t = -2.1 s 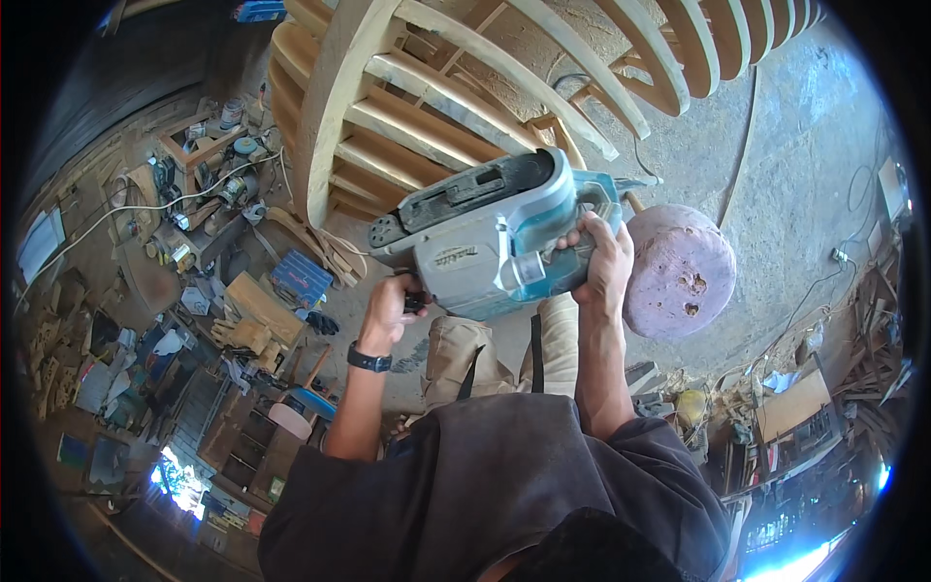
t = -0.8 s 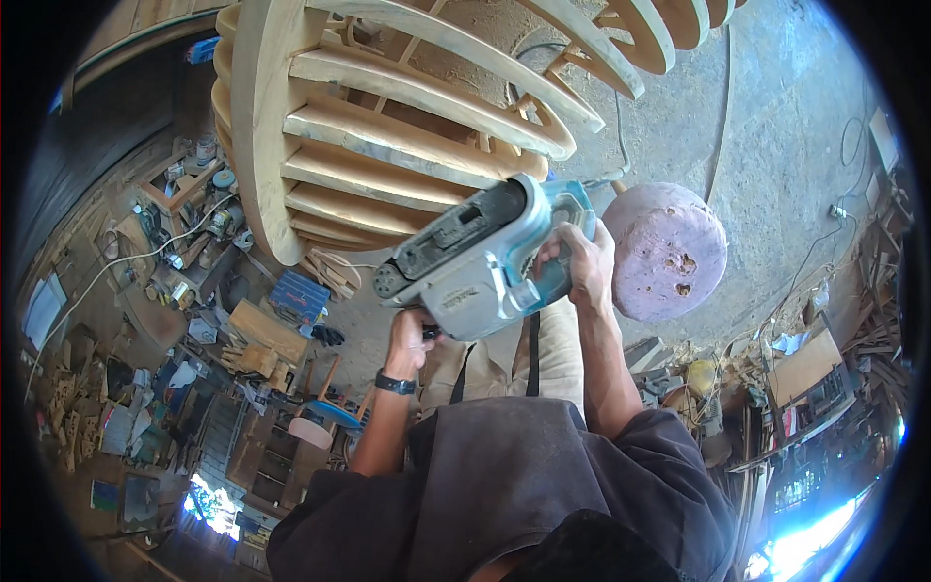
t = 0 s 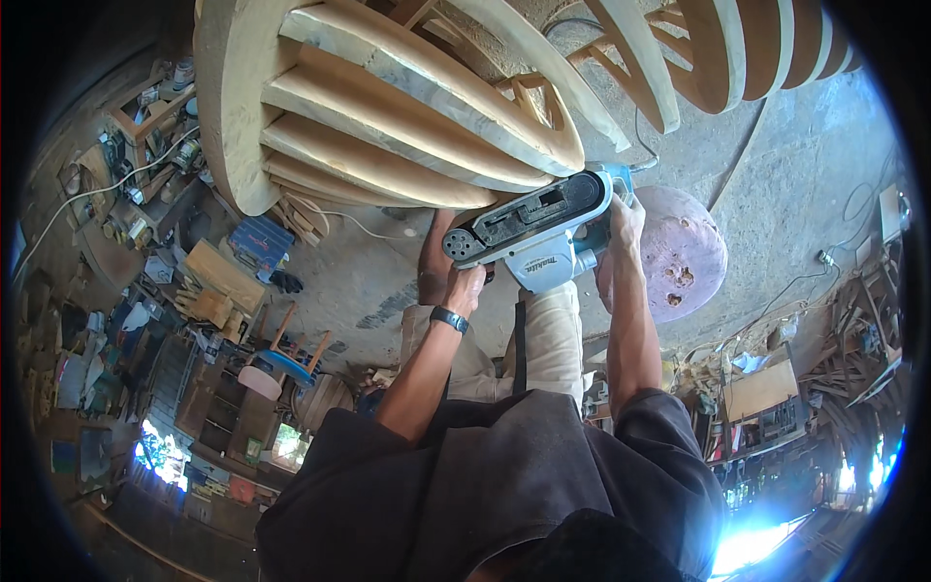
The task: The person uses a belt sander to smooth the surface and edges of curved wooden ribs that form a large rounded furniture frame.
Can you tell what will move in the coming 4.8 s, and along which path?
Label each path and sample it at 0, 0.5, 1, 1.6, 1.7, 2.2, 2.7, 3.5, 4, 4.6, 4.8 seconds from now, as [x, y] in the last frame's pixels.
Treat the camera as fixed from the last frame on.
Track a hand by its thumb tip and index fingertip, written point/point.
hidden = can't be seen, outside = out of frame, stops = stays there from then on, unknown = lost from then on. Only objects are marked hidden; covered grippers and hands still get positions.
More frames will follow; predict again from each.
left hand: [484, 250]/[489, 250] [492, 261]/[498, 255] [489, 265]/[493, 259] [500, 253]/[501, 245] [501, 247]/[502, 242] [490, 255]/[493, 250] [498, 263]/[502, 253] [493, 266]/[495, 251] [486, 274]/[490, 265] [490, 260]/[493, 254] [486, 279]/[491, 273]
right hand: [610, 190]/[605, 192] [618, 189]/[614, 187] [615, 186]/[612, 187] [612, 174]/[610, 176] [616, 172]/[610, 174] [618, 185]/[613, 183] [628, 183]/[624, 184] [621, 181]/[618, 181] [638, 198]/[627, 201] [634, 189]/[624, 197] [656, 204]/[644, 211]

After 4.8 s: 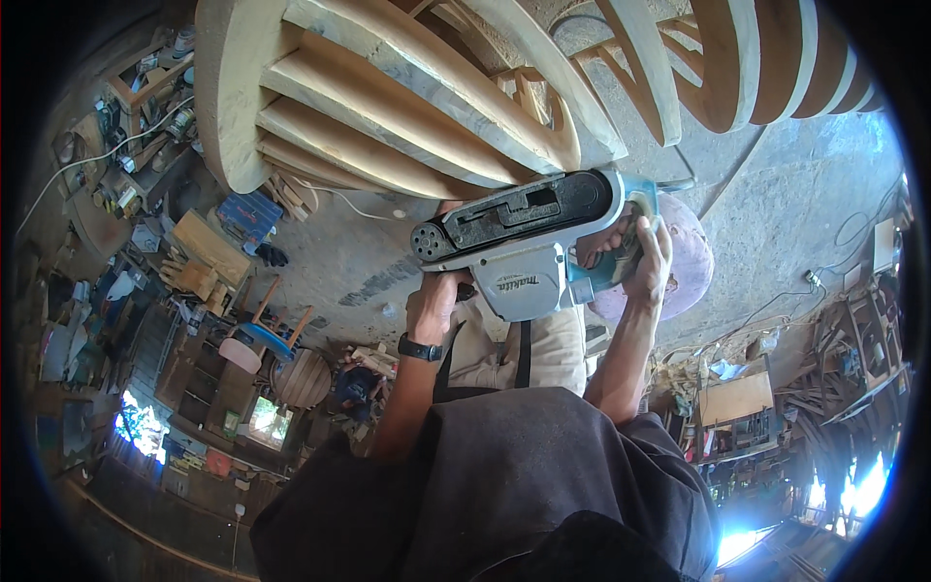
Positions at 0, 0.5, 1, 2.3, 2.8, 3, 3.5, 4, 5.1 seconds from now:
grey and teal Makita belt sander: [524, 243] [514, 248] [526, 244] [560, 222] [544, 228] [547, 228] [556, 226] [554, 227] [560, 232]
left hand: [467, 271]/[473, 264] [461, 253]/[465, 259] [478, 251]/[477, 241] [493, 225]/[505, 222] [481, 228]/[489, 224] [483, 226]/[489, 217] [493, 225]/[495, 216] [488, 229]/[495, 222] [499, 229]/[499, 220]
right hand: [644, 211]/[631, 216] [626, 205]/[611, 213] [624, 194]/[609, 197] [635, 180]/[630, 180] [633, 198]/[635, 203] [632, 196]/[635, 204] [627, 197]/[629, 190] stops

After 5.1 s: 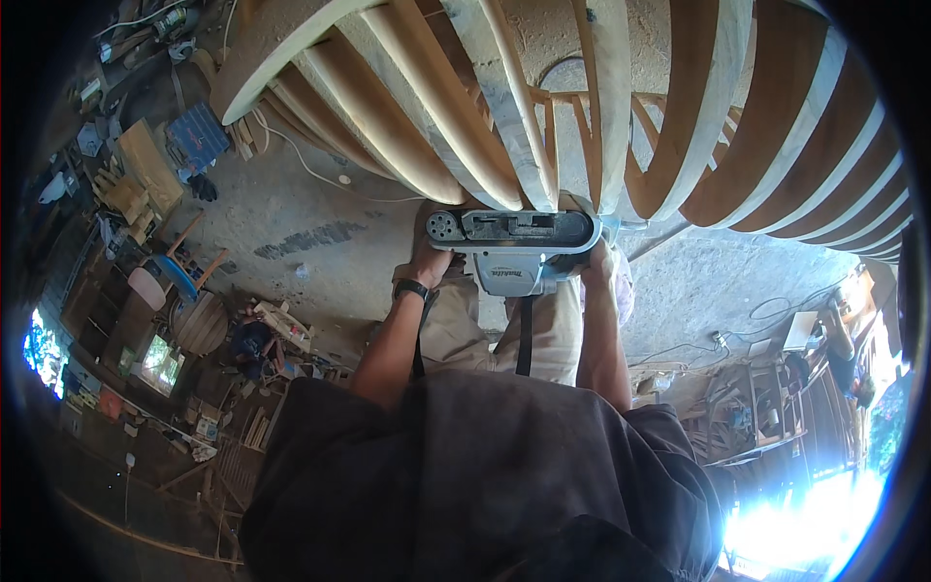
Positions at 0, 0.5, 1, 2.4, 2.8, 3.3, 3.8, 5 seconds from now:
grey and teal Makita belt sander: [514, 247] [504, 251] [501, 253] [507, 252] [501, 252] [506, 248] [499, 252] [491, 256]
left hand: [459, 229]/[459, 220] [450, 236]/[455, 232] [445, 231]/[452, 227] [449, 244]/[453, 245] [445, 237]/[449, 238] [447, 230]/[453, 226] [437, 248]/[444, 253] [432, 251]/[436, 252]
right hand: [588, 231]/[587, 228] [595, 243]/[594, 243] [592, 245]/[589, 244] [609, 250]/[605, 248] [594, 244]/[589, 244] [596, 232]/[588, 232] [602, 250]/[593, 249] [597, 237]/[584, 239]

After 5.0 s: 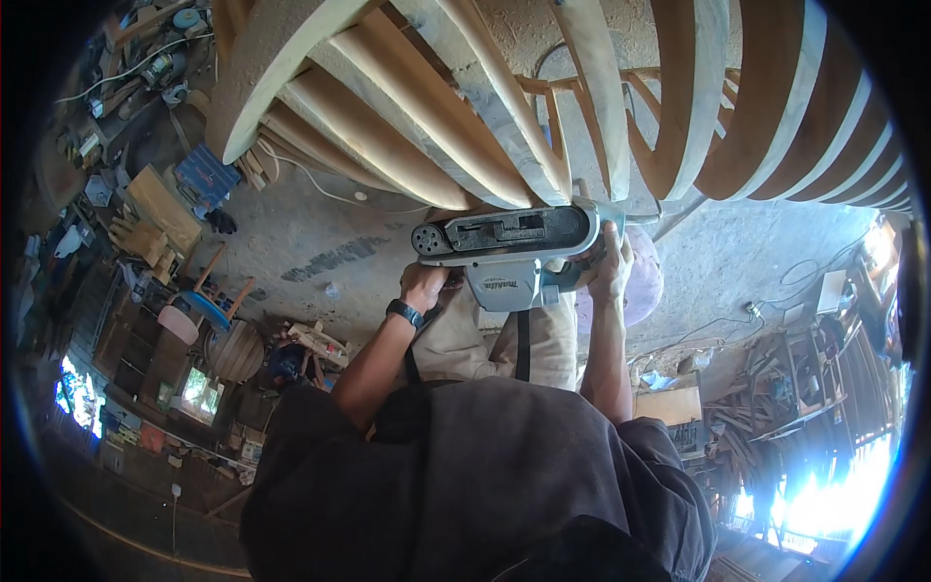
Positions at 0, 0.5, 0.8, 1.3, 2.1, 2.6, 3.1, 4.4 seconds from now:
grey and teal Makita belt sander: [509, 255] [529, 255] [521, 253] [476, 249] [521, 259] [500, 252] [510, 255] [531, 230]
left hand: [451, 256]/[455, 256] [466, 266]/[472, 269] [455, 262]/[462, 266] [356, 255]/[388, 284] [450, 265]/[453, 296] [394, 259]/[414, 291] [435, 263]/[446, 282] [486, 244]/[477, 233]
right hand: [613, 224]/[600, 227] [639, 231]/[625, 231] [631, 234]/[621, 234] [632, 250]/[613, 247] [639, 242]/[622, 246] [631, 242]/[617, 250] [623, 233]/[609, 243] [625, 196]/[608, 192]

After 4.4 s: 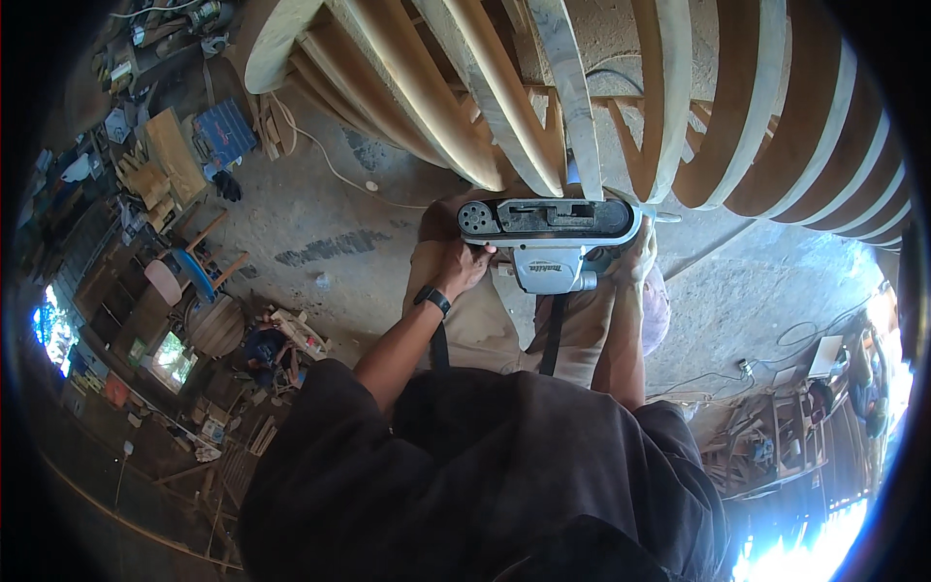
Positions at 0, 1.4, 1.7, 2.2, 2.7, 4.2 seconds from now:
grey and teal Makita belt sander: [548, 240] [514, 245] [485, 194] [533, 242] [468, 178] [493, 127]
left hand: [498, 246]/[490, 235] [412, 225]/[413, 274] [334, 145]/[347, 224] [426, 212]/[429, 267] [306, 120]/[342, 195] [293, 58]/[330, 143]
right hand: [650, 219]/[632, 214] [657, 262]/[640, 262] [672, 242]/[647, 234] [674, 265]/[658, 263] [664, 234]/[649, 213] [723, 197]/[725, 197]

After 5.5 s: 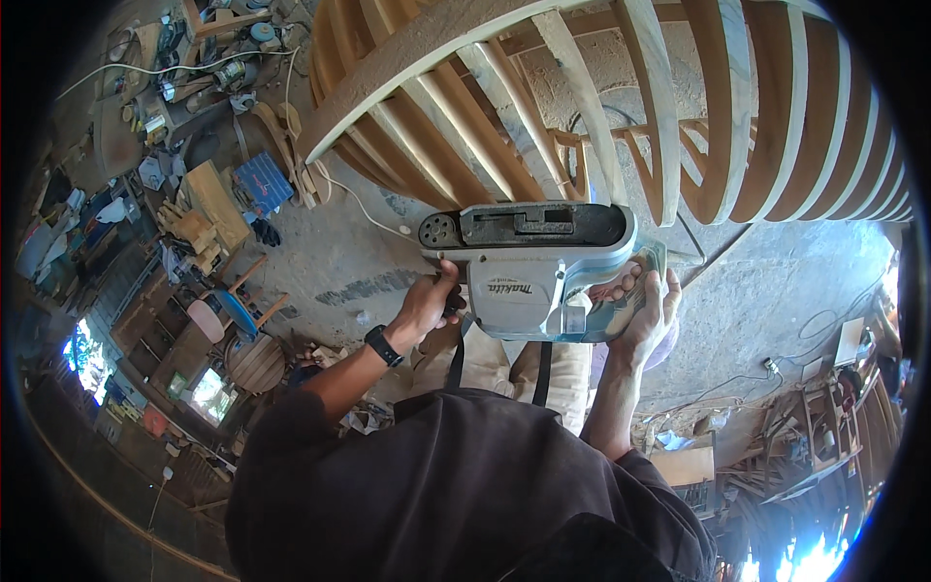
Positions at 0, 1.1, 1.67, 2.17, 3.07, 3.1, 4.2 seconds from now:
grey and teal Makita belt sander: [532, 269] [483, 234] [532, 262] [555, 268] [568, 226] [567, 225] [575, 222]
left hand: [450, 258]/[460, 295] [359, 210]/[399, 253] [443, 258]/[454, 302] [485, 274]/[495, 283] [523, 244]/[521, 241] [524, 241]/[521, 238] [526, 238]/[525, 233]
right hand: [655, 274]/[666, 268] [619, 248]/[643, 230] [653, 270]/[664, 262] [651, 265]/[653, 259] [639, 230]/[638, 227] [638, 227]/[637, 224] [643, 211]/[643, 208]

